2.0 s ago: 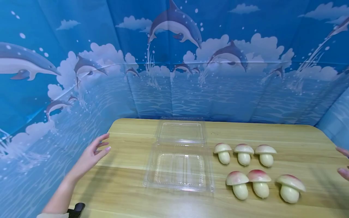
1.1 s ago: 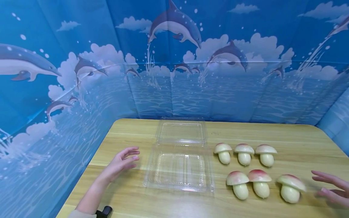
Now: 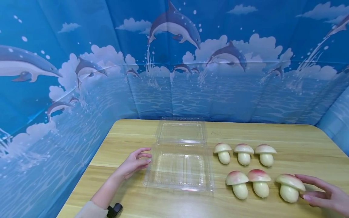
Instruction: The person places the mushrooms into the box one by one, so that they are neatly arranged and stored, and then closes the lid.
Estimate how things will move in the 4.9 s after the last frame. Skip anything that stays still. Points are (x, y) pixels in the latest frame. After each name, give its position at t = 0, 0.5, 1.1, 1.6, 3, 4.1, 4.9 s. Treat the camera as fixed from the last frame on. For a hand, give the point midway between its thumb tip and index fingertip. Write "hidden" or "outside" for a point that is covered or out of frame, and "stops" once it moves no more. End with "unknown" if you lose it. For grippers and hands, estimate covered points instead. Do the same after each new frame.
cream toy mushroom with pale pink cap: (290, 187) (287, 186) (284, 185) (284, 186) hidden (288, 180) (290, 173)
right hand: (305, 186) (299, 183) (291, 179) (289, 179) unknown

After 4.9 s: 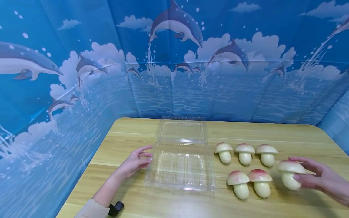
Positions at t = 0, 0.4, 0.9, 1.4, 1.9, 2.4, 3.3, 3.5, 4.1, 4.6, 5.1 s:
cream toy mushroom with pale pink cap: (292, 174) (285, 170) (274, 168) (260, 164) (241, 160) (224, 153) (199, 148) (195, 148) (183, 149) (176, 150) (171, 150)
right hand: (297, 167) (293, 164) (280, 162) (267, 158) (246, 154) (228, 148) (203, 144) (199, 144) (186, 146) (178, 147) (173, 148)

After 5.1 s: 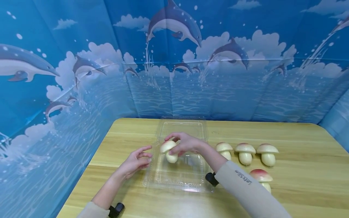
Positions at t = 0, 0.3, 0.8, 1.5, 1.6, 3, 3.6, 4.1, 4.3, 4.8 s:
cream toy mushroom with pale pink cap: (170, 151) (168, 154) (167, 157) (166, 158) (166, 159) (166, 156) stops
right hand: (172, 148) (170, 151) (169, 155) (169, 156) (169, 156) (171, 151) (176, 148) (186, 143) (192, 141) (211, 142)

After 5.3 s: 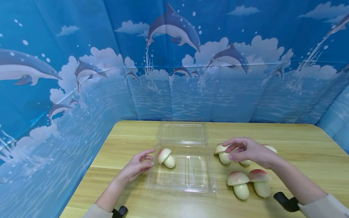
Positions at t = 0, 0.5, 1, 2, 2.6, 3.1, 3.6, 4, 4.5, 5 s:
cream toy mushroom with red-topped cap: (261, 183) (261, 183) (261, 183) (261, 183) (261, 182) (260, 182) (261, 182) (262, 182) (264, 180) (267, 177)
right hand: (232, 151) (261, 157) (278, 167) (274, 177) (269, 176) (267, 176) (267, 176) (269, 176) (273, 174) (275, 170)

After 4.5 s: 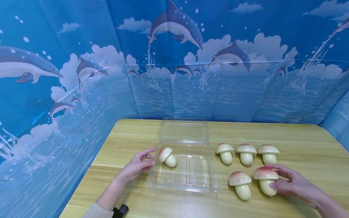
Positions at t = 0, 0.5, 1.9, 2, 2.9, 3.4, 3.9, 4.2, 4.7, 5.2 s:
cream toy mushroom with red-topped cap: (267, 180) (269, 177) (246, 166) (243, 165) (215, 161) (202, 163) (192, 162) (188, 162) (185, 162) (185, 160)
right hand: (275, 175) (277, 171) (252, 159) (249, 159) (220, 156) (207, 158) (197, 158) (193, 158) (189, 159) (189, 156)

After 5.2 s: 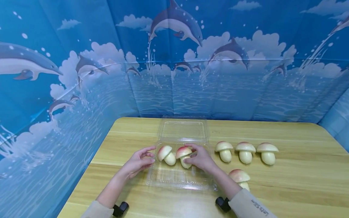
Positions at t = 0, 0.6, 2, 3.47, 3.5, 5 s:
right hand: (189, 153) (189, 154) (194, 149) (237, 153) (237, 153) (252, 171)

